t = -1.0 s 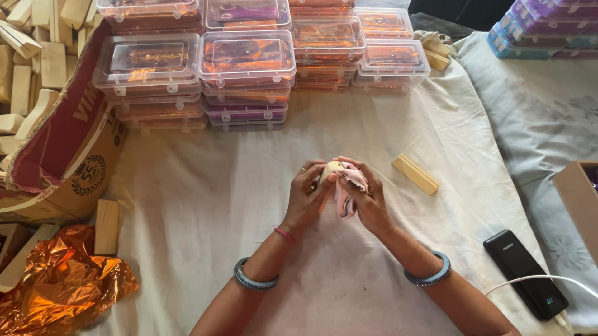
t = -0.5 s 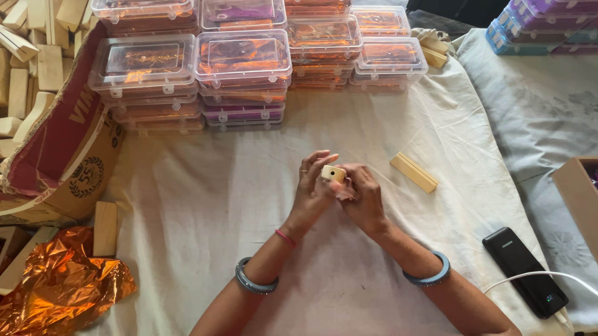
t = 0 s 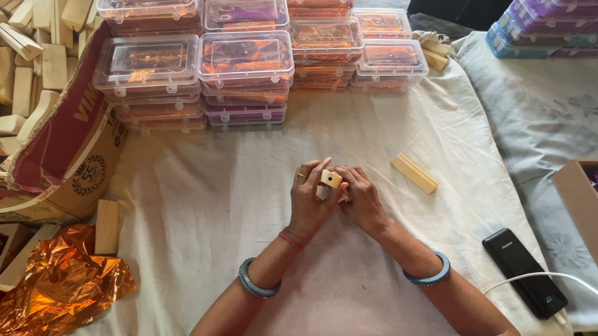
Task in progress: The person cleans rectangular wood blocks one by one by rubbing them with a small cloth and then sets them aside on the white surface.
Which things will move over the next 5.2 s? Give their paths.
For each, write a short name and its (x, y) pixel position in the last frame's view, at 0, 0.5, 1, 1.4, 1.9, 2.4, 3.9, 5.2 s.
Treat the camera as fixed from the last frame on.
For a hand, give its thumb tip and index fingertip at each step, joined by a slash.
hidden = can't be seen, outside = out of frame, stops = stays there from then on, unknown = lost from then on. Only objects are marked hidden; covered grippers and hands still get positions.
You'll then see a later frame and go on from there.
wood block with a hole in one end: (330, 179) (331, 180) (331, 189) (334, 188) (331, 183) (305, 170) (335, 160) (404, 175)
small pink cloth: (344, 193) (359, 182) (348, 188) (352, 187) (352, 179) (331, 199) (328, 193) hidden
left hand: (345, 183)/(328, 158) (340, 186)/(330, 155) (344, 196)/(339, 166) (342, 195)/(340, 163) (339, 190)/(335, 158) (303, 160)/(308, 153) (333, 168)/(324, 141) (356, 184)/(371, 152)
right hand: (336, 190)/(332, 169) (350, 178)/(346, 166) (339, 193)/(335, 170) (343, 188)/(338, 172) (346, 176)/(340, 166) (323, 194)/(323, 179) (327, 199)/(327, 182) (319, 198)/(323, 170)

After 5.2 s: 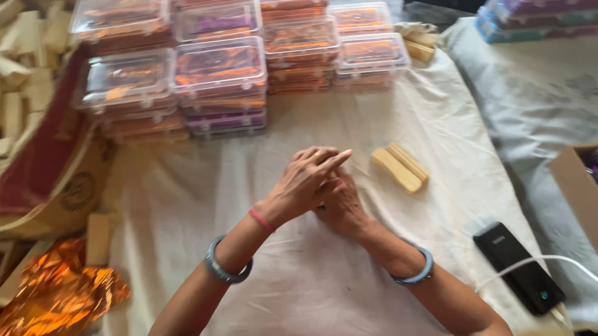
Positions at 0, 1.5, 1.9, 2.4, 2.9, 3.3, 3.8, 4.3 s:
small grey sandpaper piece: hidden (310, 215) (302, 225) stops
left hand: (339, 185)/(350, 152) (150, 206)/(135, 185) (132, 236)/(105, 205) outside outside outside outside outside
right hand: (308, 200)/(309, 172) (297, 214)/(294, 200) (295, 227)/(290, 214) (294, 231)/(287, 220) stops

